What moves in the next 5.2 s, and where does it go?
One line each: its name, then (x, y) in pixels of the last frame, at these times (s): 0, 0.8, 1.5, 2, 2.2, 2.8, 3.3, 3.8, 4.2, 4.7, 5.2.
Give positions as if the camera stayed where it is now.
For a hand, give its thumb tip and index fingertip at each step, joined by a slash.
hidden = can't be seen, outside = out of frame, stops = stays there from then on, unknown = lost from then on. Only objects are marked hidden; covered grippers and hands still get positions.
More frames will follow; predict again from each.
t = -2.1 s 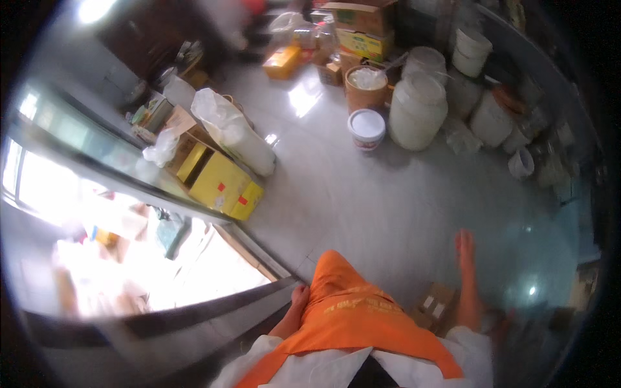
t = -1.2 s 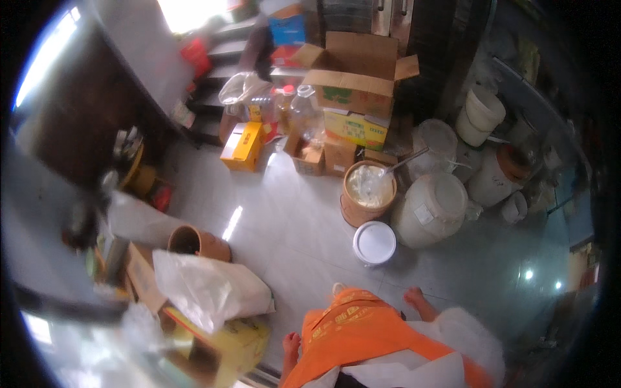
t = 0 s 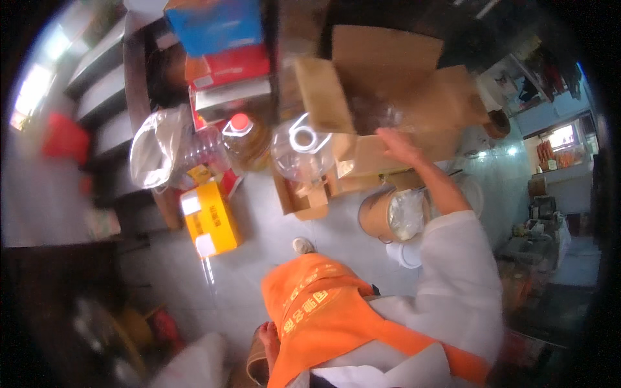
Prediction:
yellow cardboard box: (210, 219) (214, 215) (211, 218) (230, 247) (232, 260) (242, 259) (232, 256) (230, 263) (230, 261) (245, 272) (247, 254)
crumpled clear plastic bag: hidden hidden (218, 219) (242, 247) (249, 258) (269, 250) (254, 247) (237, 244) (254, 240) (262, 254) (131, 237)
left hand: (271, 321)/(271, 319) (223, 234)/(213, 233) (222, 245)/(221, 242) (237, 294)/(235, 280) (254, 315)/(249, 300) (260, 318)/(253, 310) (238, 289)/(239, 280) (174, 251)/(158, 242) (189, 243)/(163, 225) (246, 285)/(245, 273) (104, 295)/(106, 290)
right hand: (386, 153)/(379, 131) (462, 163)/(465, 146) (434, 149)/(434, 134) (404, 148)/(399, 129) (347, 204)/(346, 186) (300, 225)/(302, 208) (250, 269)/(245, 261) (297, 255)/(290, 242) (320, 247)/(308, 236) (330, 251)/(313, 239) (343, 249)/(325, 243)

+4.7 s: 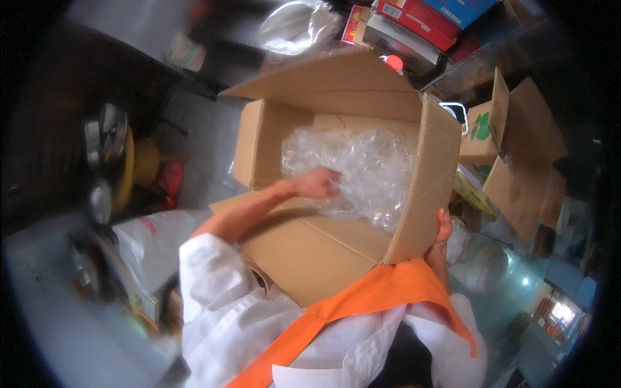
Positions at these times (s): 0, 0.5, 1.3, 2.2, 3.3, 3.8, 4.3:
yellow cardboard box: (344, 177) (357, 163) (370, 275) (393, 362) (477, 363) (504, 332) (520, 324)
crumpled clear plastic bag: (351, 175) (262, 59) (337, 75) (479, 228) (485, 293) stops
left hand: (334, 189)/(337, 178) (170, 93)/(179, 88) (301, 78)/(313, 83) (490, 259)/(491, 241) (481, 352)/(476, 353) (500, 327)/(503, 322) (511, 322)/(515, 316)
right hand: (443, 212)/(429, 194) (440, 219)/(430, 204) (351, 343)/(355, 333) outside/(359, 387) (466, 372)/(466, 368) (479, 363)/(479, 362) (510, 330)/(513, 328)

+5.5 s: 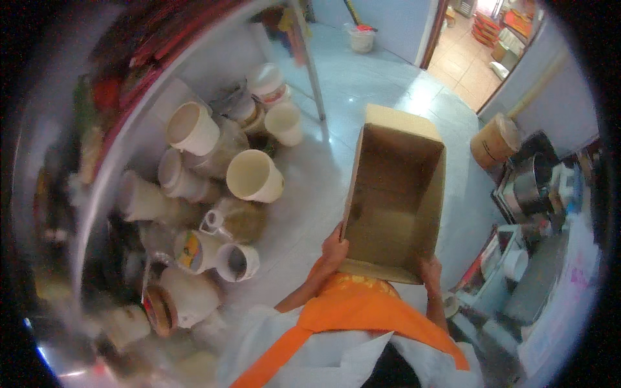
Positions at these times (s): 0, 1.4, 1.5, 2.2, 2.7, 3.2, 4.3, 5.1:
yellow cardboard box: (393, 199) (481, 39) (484, 36) (481, 25) (479, 25) (474, 18) outside outside
left hand: (344, 240)/(340, 221) (458, 57)/(456, 54) (460, 54)/(459, 51) (463, 37)/(462, 36) (462, 32)/(462, 32) (462, 27)/(461, 26) (462, 7)/(459, 7) outside
right hand: (422, 257)/(424, 255) (494, 94)/(494, 99) (496, 89)/(495, 94) (492, 66)/(491, 68) (486, 61)/(486, 64) (483, 44)/(483, 46) (476, 16)/(476, 17) (464, 1)/(464, 2)

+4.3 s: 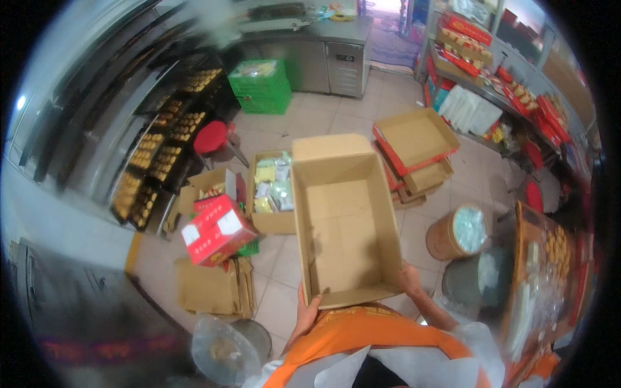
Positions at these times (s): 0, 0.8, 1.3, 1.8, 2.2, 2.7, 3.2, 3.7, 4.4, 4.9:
yellow cardboard box: (344, 225) (316, 86) (265, 59) (241, 61) (241, 63) (245, 68) (270, 53) stops
stacked trays of yellow-and-red pastry packets: (463, 48) (463, 48) (463, 48) (463, 48) (463, 48) (463, 48) (463, 48) (463, 48) (452, 41) (450, 53)
left hand: (318, 295)/(308, 281) (300, 123)/(294, 121) (254, 79)/(252, 81) (233, 75)/(231, 78) (234, 78)/(231, 80) (230, 82)/(226, 85) (311, 51)/(310, 49) (366, 40)/(365, 42) (433, 46)/(433, 53) (433, 50)/(432, 55)
right hand: (396, 268)/(398, 263) (355, 103)/(355, 103) (293, 60)/(291, 59) (263, 60)/(263, 59) (261, 64)/(261, 61) (279, 68)/(282, 71) (339, 71)/(340, 75) (415, 47)/(414, 51) (481, 53)/(480, 55) unknown

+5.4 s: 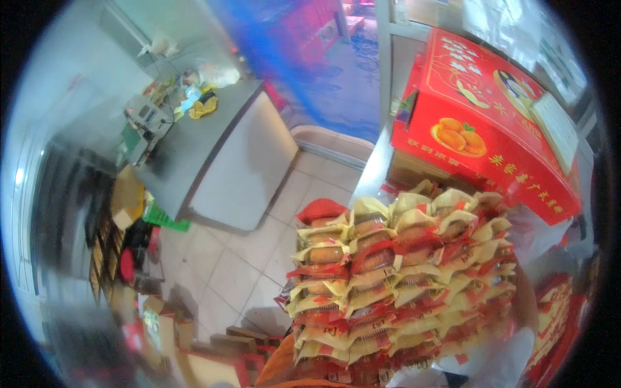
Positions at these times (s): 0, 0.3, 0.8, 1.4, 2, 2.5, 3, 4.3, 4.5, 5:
stacked trays of yellow-and-red pastry packets: (400, 286) (402, 281) (395, 285) (366, 305) (404, 274) (396, 262) (388, 231) (375, 231) (367, 232) (365, 225)
left hand: (273, 327)/(279, 320) (276, 321)/(281, 315) (271, 306)/(277, 300) (264, 317)/(270, 309) (334, 367)/(329, 359) (357, 346)/(348, 338) (362, 327)/(346, 319) (307, 333)/(285, 318) (281, 317)/(265, 302) (292, 311)/(286, 294)

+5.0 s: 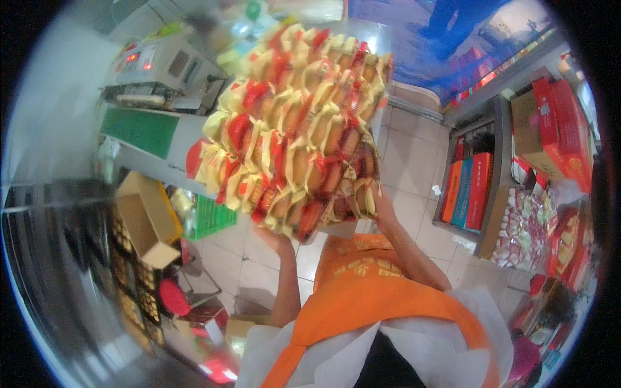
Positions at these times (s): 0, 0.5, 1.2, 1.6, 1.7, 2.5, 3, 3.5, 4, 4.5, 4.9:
stacked trays of yellow-and-red pastry packets: (293, 134) (273, 113) stops
tray of purple and green pastry packets: (524, 228) (524, 228) (524, 228) (522, 234) (520, 233) (497, 254) (496, 244) (415, 149) (334, 93) (339, 94) (326, 95)
left hand: (267, 224)/(259, 214) (291, 229)/(277, 219) (468, 256)/(461, 250) (499, 234)/(496, 232) (498, 232)/(495, 230) (475, 262)/(464, 252) (454, 291)/(443, 267) (297, 247)/(285, 203) (188, 66)/(217, 65) (199, 120)/(198, 112) (192, 125)/(191, 118)
right hand: (374, 185)/(370, 181) (397, 220)/(391, 210) (511, 293)/(507, 286) (539, 289)/(537, 287) (539, 278)/(535, 277) (531, 261)/(524, 257) (540, 248)/(532, 236) (531, 213)/(519, 192) (469, 208)/(458, 180) (440, 224)/(449, 195) (438, 224)/(432, 191)

